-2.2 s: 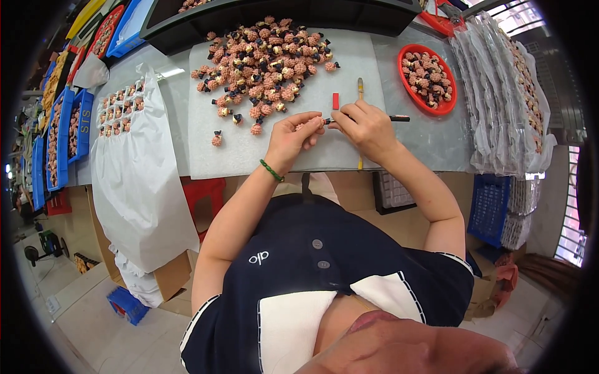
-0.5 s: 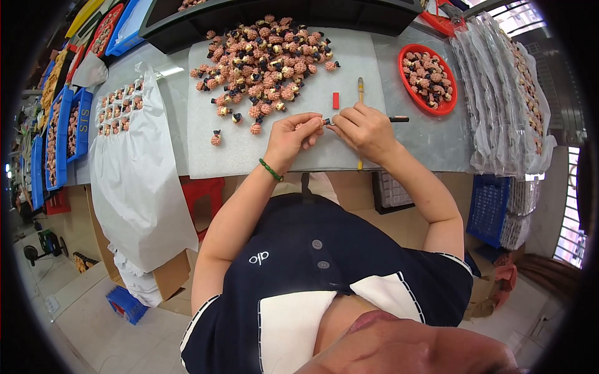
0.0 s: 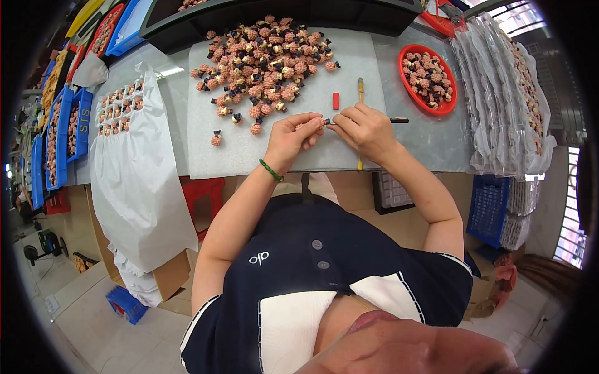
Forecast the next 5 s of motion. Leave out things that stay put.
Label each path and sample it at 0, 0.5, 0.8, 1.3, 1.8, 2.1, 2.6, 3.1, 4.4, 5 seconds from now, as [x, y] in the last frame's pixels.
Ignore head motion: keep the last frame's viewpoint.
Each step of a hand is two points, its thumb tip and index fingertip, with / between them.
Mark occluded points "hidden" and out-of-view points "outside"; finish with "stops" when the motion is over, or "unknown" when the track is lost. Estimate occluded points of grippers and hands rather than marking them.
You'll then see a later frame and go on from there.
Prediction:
black craft knife: [373, 121] [372, 123] [372, 125] [386, 125] [376, 127] [371, 128] stops
small red sanding block: [336, 101] [336, 101] [336, 101] [336, 101] [321, 101] [300, 108] [260, 140] [245, 140] [253, 138] [259, 135]
pink figurine with dark hat: [320, 122] [321, 123] [322, 123] [324, 121] [292, 135] [271, 137] [243, 143] [236, 142] [249, 138] [254, 138]
pink figurine with dark hat: hidden hidden hidden hidden hidden [251, 142] [227, 148] [220, 147] [234, 142] [241, 144]
right hand: [338, 127]/[341, 122] [337, 128]/[342, 119] [337, 128]/[342, 119] [382, 102]/[387, 97] [324, 105]/[328, 95] [307, 112]/[308, 102] [265, 143]/[262, 129] [251, 143]/[256, 131] [257, 141]/[264, 134] [263, 138]/[270, 133]

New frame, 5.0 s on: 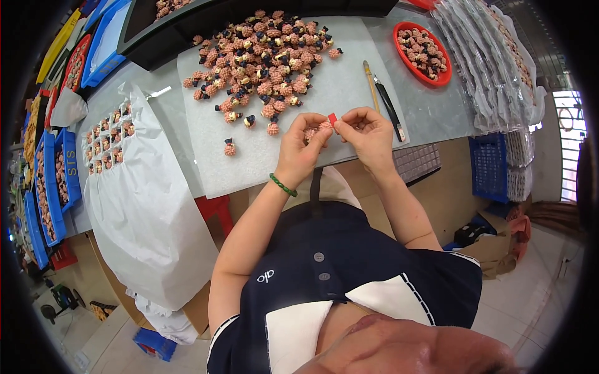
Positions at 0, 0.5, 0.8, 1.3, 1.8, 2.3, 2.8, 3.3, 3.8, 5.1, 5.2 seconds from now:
small red sanding block: [333, 121] [340, 123] [342, 125] [351, 125] [345, 125] [341, 123] [339, 123] [339, 123] [340, 121] [354, 113] [351, 121]
pink figurine with dark hat: [326, 125] [335, 131] [338, 134] [336, 123] [335, 123] [335, 123] [333, 124] [333, 124] [338, 124] [348, 125] [348, 123]
pink figurine with dark hat: [309, 135] [311, 134] [313, 134] [315, 133] [315, 133] [317, 133] [315, 133] [314, 132] [317, 133] [325, 135] [325, 135]
left hand: [330, 129]/[326, 123] [336, 138]/[334, 133] [338, 139]/[336, 134] [332, 125]/[332, 119] [332, 123]/[332, 120] [335, 124]/[332, 122] [333, 124]/[332, 123] [331, 122]/[332, 124] [338, 129]/[336, 121] [345, 127]/[344, 119] [345, 128]/[344, 118]
right hand: [337, 124]/[344, 117] [345, 123]/[351, 119] [348, 129]/[354, 125] [360, 129]/[366, 126] [354, 130]/[361, 127] [350, 129]/[357, 126] [346, 128]/[353, 126] [346, 130]/[354, 128] [348, 127]/[355, 124] [371, 120]/[375, 113] [368, 127]/[372, 122]

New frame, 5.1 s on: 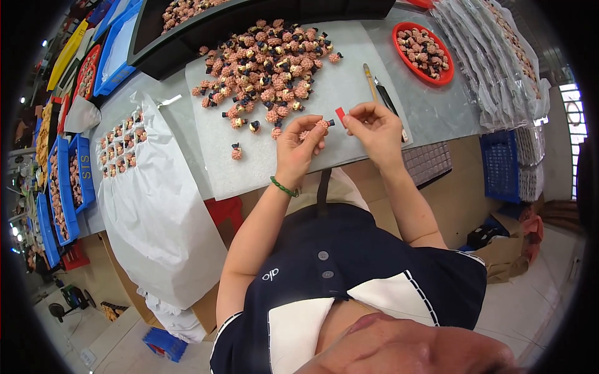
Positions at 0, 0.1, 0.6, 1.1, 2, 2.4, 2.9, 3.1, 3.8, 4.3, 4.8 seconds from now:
small red sanding block: [341, 114] [338, 122] [332, 119] [347, 96] stops
yellow-handled brush: [376, 105] [376, 105] [376, 105] [376, 105] [376, 105] [379, 111] [414, 105] [396, 125] [383, 114] stops
pink figurine with dark hat: [325, 124] [325, 123] [329, 129] [323, 129] [338, 141] [330, 138] [318, 137] [319, 136] [316, 138] [319, 137] [323, 135]
left hand: [321, 127]/[322, 119] [322, 127]/[322, 119] [327, 133]/[327, 123] [316, 129]/[321, 122] [332, 142]/[335, 129] [324, 140]/[328, 126] [310, 135]/[317, 134] stops
right hand: [346, 118]/[350, 111] [343, 125]/[347, 120] [335, 124]/[339, 121] [352, 100]/[354, 97] [386, 99]/[388, 90] [381, 96]/[377, 85] [374, 109]/[364, 102] [348, 132]/[342, 130] [334, 136]/[332, 138] [339, 132]/[337, 134] [376, 105]/[368, 94]

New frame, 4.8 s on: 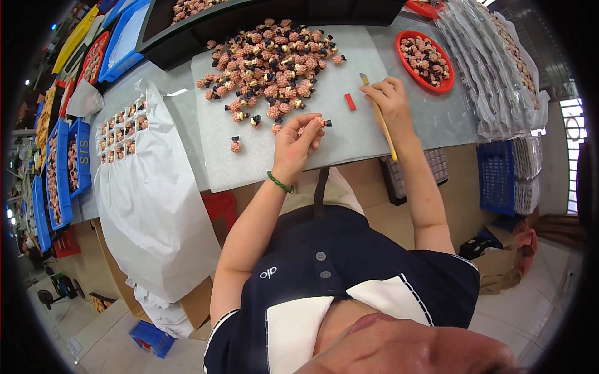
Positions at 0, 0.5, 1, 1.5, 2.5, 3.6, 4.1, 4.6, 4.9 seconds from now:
yellow-handled brush: [382, 118] [367, 109] stops
pink figurine with dark hat: [322, 122] [325, 126] [325, 145] [294, 146] hidden [140, 143] stops
pink figurine with dark hat: hidden hidden [305, 135] [285, 138] hidden [138, 138] stops
pink figurine with dark hat: [256, 121] [256, 121] [256, 121] [256, 121] [256, 121] [249, 140] [243, 138] stops
left hand: [315, 122]/[320, 118] [329, 133]/[332, 125] [342, 183]/[337, 157] [237, 213]/[228, 181] [116, 142]/[100, 138] [189, 148]/[192, 134] [173, 153]/[182, 140] [182, 151]/[193, 143] [190, 147]/[199, 139]
right hand: [375, 99]/[367, 88] [346, 130]/[340, 125] [365, 186]/[362, 174] [244, 216]/[241, 207] [182, 135]/[180, 136] [206, 151]/[204, 132] [204, 151]/[197, 134] [197, 143]/[199, 143] [206, 149]/[204, 138]

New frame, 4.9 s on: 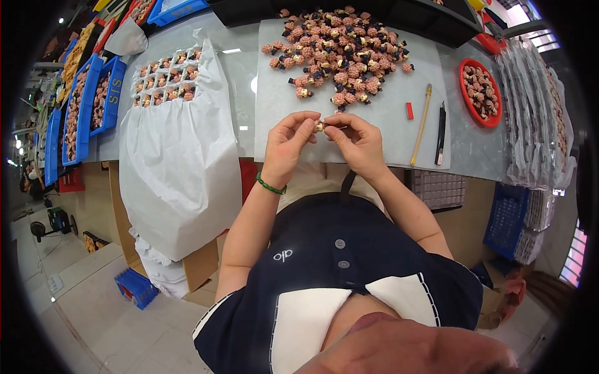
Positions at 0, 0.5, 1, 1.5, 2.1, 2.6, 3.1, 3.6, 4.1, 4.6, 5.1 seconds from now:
pink figurine with dark hat: [301, 124] [303, 126] [248, 124] [184, 125] [152, 123] [134, 122] stops
pink figurine with dark hat: [319, 125] [322, 127] [307, 124] [188, 118] [153, 123] [134, 127] stops
pink figurine with dark hat: [339, 98] [339, 98] [339, 98] [339, 98] [338, 117] [341, 116] [324, 124] [322, 135] [320, 133] [285, 140] [290, 140]
pink figurine with dark hat: [303, 93] [303, 93] [303, 93] [303, 93] [303, 93] [303, 93] [303, 93] [303, 93] [303, 93] [303, 93] [314, 129]
left hand: [310, 122]/[318, 117] [317, 128]/[315, 110] [286, 131]/[286, 109] [147, 146]/[138, 124] [119, 121]/[116, 120] [192, 90]/[186, 75] [329, 141]/[332, 129] [319, 148]/[321, 134] [310, 141]/[316, 130] [269, 140]/[279, 132] [297, 142]/[302, 136]
right hand: [328, 130]/[328, 118] [335, 134]/[339, 113] [297, 130]/[297, 121] [206, 147]/[205, 145] [283, 125]/[276, 123] [348, 128]/[349, 115] [338, 150]/[341, 137] [331, 153]/[335, 136] [325, 153]/[335, 131] [298, 118]/[298, 107] [312, 154]/[313, 135]

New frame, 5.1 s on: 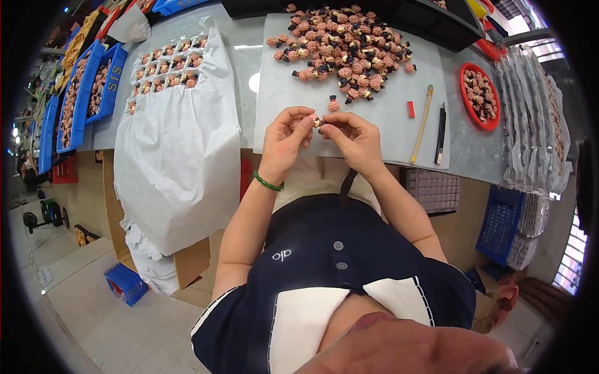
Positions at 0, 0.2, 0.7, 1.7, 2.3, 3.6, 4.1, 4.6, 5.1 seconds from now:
pink figurine with dark hat: [295, 128] [297, 127] [304, 126] [125, 106] [143, 104] stops
pink figurine with dark hat: [316, 122] [320, 126] [325, 134] hidden [142, 109] stops
pink figurine with dark hat: [333, 105] [333, 105] [333, 105] [333, 105] [326, 106] [323, 128] [311, 137] [311, 127] [311, 125]
pink figurine with dark hat: hidden hidden hidden hidden hidden [366, 95] [350, 108] [342, 124] [343, 135]
left hand: [310, 119]/[314, 114] [319, 123]/[321, 114] [309, 122]/[314, 107] [117, 115]/[109, 105] [192, 80]/[180, 61] [330, 126]/[330, 116] [322, 114]/[333, 112] [335, 122]/[336, 114] [330, 120]/[330, 103]
right hand: [324, 132]/[326, 114] [334, 133]/[340, 109] [336, 134]/[335, 126] [278, 129]/[274, 129] [324, 113]/[332, 99] [350, 138]/[353, 123] [352, 116]/[354, 98] [349, 132]/[357, 109] [351, 134]/[353, 116]

